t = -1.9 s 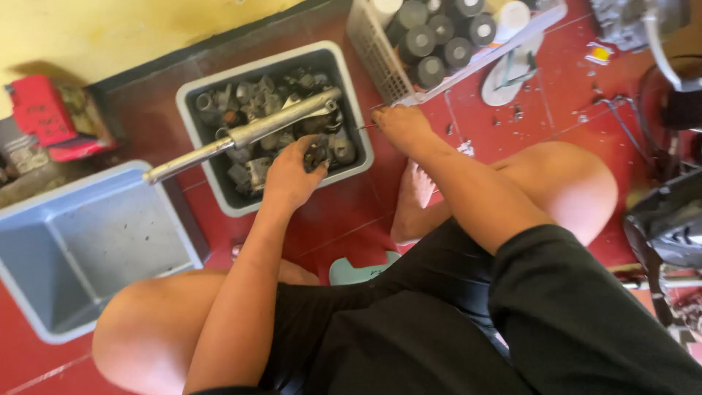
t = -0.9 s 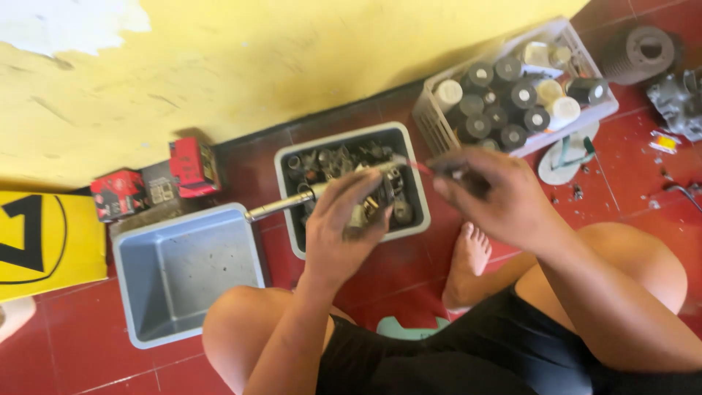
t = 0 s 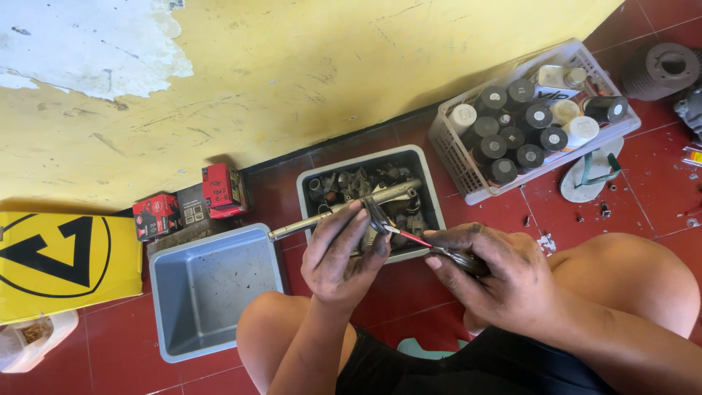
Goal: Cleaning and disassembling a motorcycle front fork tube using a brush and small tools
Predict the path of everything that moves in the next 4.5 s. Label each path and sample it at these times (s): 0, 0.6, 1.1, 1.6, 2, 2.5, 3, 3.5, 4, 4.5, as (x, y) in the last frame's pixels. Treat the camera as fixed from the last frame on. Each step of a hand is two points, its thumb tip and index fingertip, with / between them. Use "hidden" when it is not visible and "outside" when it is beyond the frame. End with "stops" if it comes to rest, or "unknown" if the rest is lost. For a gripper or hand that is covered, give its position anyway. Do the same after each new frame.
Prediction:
black rubber seal ring: (376, 215) (371, 220) (385, 214) (398, 218) (397, 221) (400, 230) (398, 247) (399, 252) (402, 238) (386, 223)
small red-shafted screwdriver: (433, 248) (452, 230) (443, 228) (449, 228) (446, 228) (447, 228) (444, 234) (444, 234) (440, 231) (468, 221)
left hand: (388, 235)/(364, 215) (370, 247)/(363, 203) (389, 239)/(370, 194) (404, 247)/(380, 203) (402, 248)/(383, 203) (393, 255)/(392, 209) (380, 261)/(400, 228) (379, 259)/(404, 235) (382, 246)/(407, 222) (377, 243)/(384, 199)
right hand: (435, 267)/(435, 241) (451, 249)/(451, 220) (445, 246)/(446, 220) (447, 243)/(449, 223) (442, 242)/(446, 221) (446, 245)/(449, 225) (447, 252)/(446, 232) (451, 255)/(447, 233) (447, 243)/(441, 224) (469, 242)/(467, 218)

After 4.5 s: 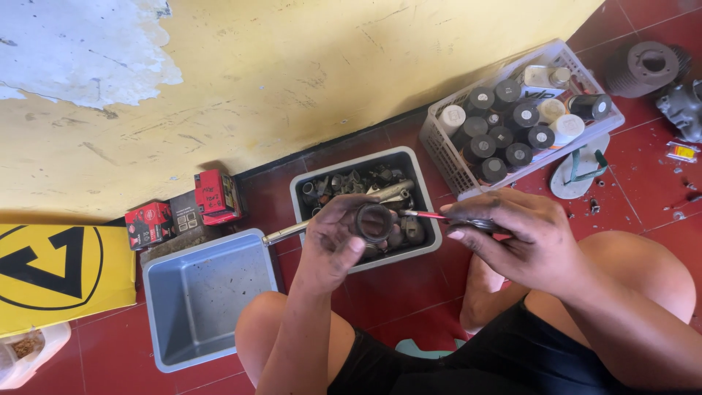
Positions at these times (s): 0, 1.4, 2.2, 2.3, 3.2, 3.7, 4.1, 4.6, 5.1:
black rubber seal ring: (374, 223) (391, 223) (397, 247) (395, 250) (376, 228) (373, 231) (375, 238) (383, 249) (386, 257)
small red-shafted screwdriver: (453, 218) (437, 225) (438, 235) (438, 237) (454, 233) (444, 243) (445, 250) (448, 250) (457, 256)
left hand: (365, 242)/(371, 199) (403, 239)/(373, 221) (390, 269)/(392, 229) (384, 268)/(394, 233) (365, 249)/(371, 203) (364, 253)/(367, 203) (366, 265)/(367, 214) (377, 274)/(374, 224) (379, 284)/(385, 233)
right hand: (454, 239)/(452, 215) (439, 232)/(435, 223) (442, 242)/(435, 233) (440, 244)/(433, 235) (462, 226)/(447, 227) (452, 237)/(439, 231) (448, 256)/(437, 242) (453, 255)/(439, 242) (464, 250)/(446, 256)

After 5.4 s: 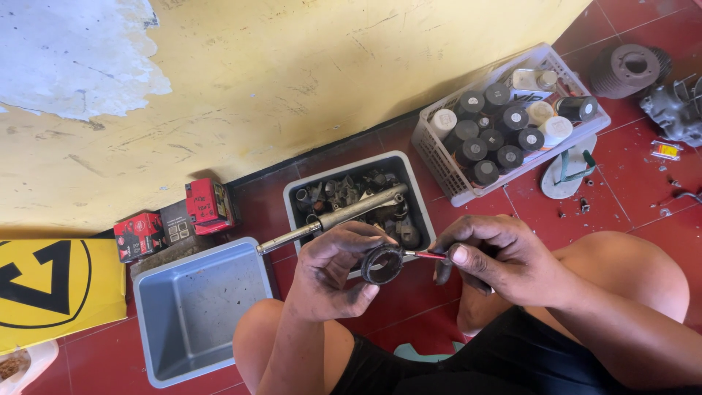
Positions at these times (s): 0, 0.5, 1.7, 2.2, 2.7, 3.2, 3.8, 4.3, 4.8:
black rubber seal ring: (382, 264) (393, 276) (391, 222) (380, 216) (379, 217) (383, 218) (399, 238) (390, 229) (391, 226)
small red-shafted screwdriver: (451, 258) (451, 264) (447, 238) (438, 245) (437, 244) (441, 241) (465, 240) (452, 252) (455, 216)
left hand: (378, 290)/(379, 243) (382, 301)/(387, 259) (402, 238)/(377, 204) (390, 229)/(369, 217) (391, 228)/(370, 220) (389, 226)/(377, 222) (396, 251)/(412, 253) (387, 230)/(397, 241) (392, 241)/(393, 231)
right hand: (457, 251)/(440, 258) (456, 261)/(438, 261) (448, 252)/(441, 231) (439, 263)/(432, 238) (439, 258)/(431, 237) (444, 256)/(438, 236) (471, 244)/(454, 235) (461, 266)/(451, 244) (459, 224)/(448, 211)

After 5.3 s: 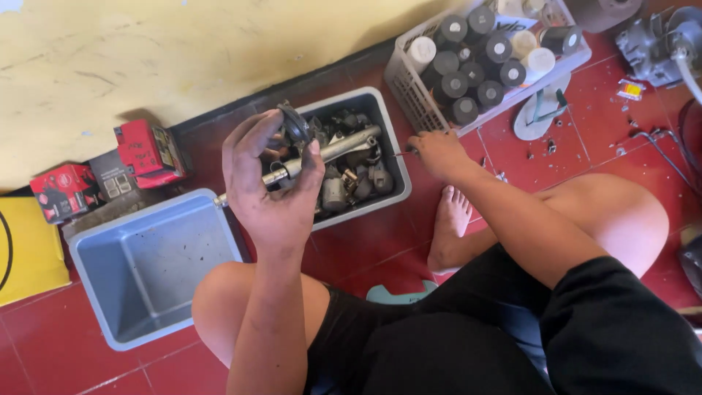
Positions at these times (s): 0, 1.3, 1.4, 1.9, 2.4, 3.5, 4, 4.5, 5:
black rubber seal ring: (295, 126) (285, 133) (286, 134) (289, 135) (289, 143) (321, 154) (321, 156) (311, 161) (335, 166)
small red-shafted screwdriver: (412, 151) (415, 141) (412, 146) (414, 145) (392, 124) (413, 167) (409, 171) (408, 183) (411, 169)
left hand: (312, 137)/(276, 113) (302, 146)/(264, 117) (303, 144)/(263, 116) (305, 147)/(267, 118) (301, 171)/(274, 123) (335, 188)/(300, 130) (329, 189)/(304, 128) (314, 195)/(293, 132) (337, 198)/(321, 137)
right hand: (420, 153)/(412, 145) (422, 145)/(417, 139) (412, 150)/(410, 145) (418, 149)/(416, 148) (395, 138)/(393, 120) (411, 191)/(409, 162) (406, 195)/(402, 164) (409, 208)/(404, 174) (410, 195)/(405, 160)

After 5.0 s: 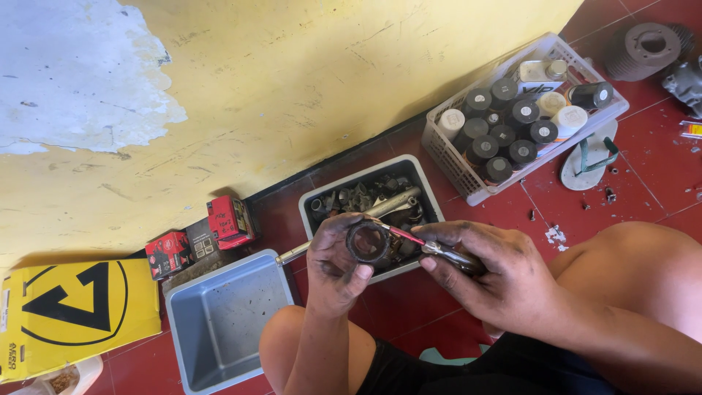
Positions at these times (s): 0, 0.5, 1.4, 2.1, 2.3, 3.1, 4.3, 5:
black rubber seal ring: (367, 241) (369, 227) (377, 225) (377, 226) (376, 227) (377, 235) (390, 222) (381, 214)
small red-shafted screwdriver: (428, 245) (442, 225) (428, 230) (425, 232) (424, 233) (425, 236) (453, 210) (435, 238)
left hand: (369, 268)/(356, 218) (382, 252)/(353, 213) (391, 250)/(357, 214) (391, 251)/(356, 218) (391, 251)/(356, 220) (390, 264)/(354, 235) (397, 237)/(383, 215) (391, 233)/(373, 215)
right hand: (429, 266)/(422, 237) (444, 247)/(436, 218) (429, 247)/(429, 223) (426, 244)/(424, 223) (422, 250)/(422, 225) (427, 253)/(423, 231) (456, 229)/(448, 206) (445, 259)/(433, 234)

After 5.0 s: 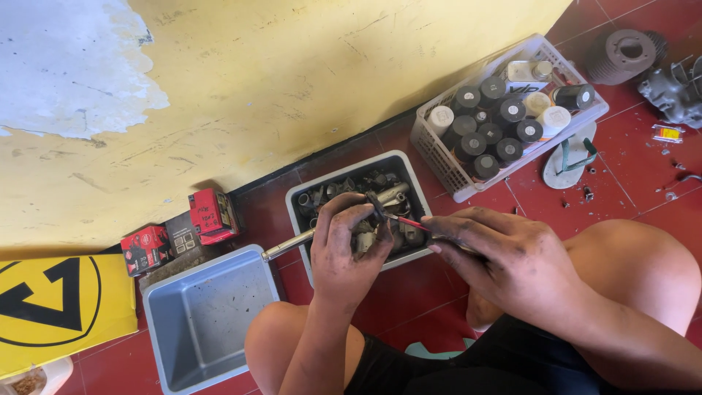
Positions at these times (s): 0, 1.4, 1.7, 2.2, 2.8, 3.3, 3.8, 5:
black rubber seal ring: (376, 206) (381, 214) (395, 219) (379, 216) (390, 220) (387, 218) (381, 214) (347, 216)
small red-shafted screwdriver: (432, 230) (430, 234) (440, 236) (446, 234) (446, 226) (439, 229) (447, 208) hidden
left hand: (386, 226)/(369, 207) (390, 227)/(376, 227) (395, 228)/(392, 234) (389, 229)/(377, 230) (398, 232)/(390, 233) (397, 231)/(387, 229) (390, 228)/(373, 215) (359, 231)/(338, 195)
right hand: (442, 252)/(431, 227) (439, 253)/(431, 232) (451, 259)/(439, 231) (455, 258)/(447, 229) (451, 244)/(446, 219) (449, 248)/(440, 227) (446, 225)/(443, 200) (459, 217)/(465, 216)

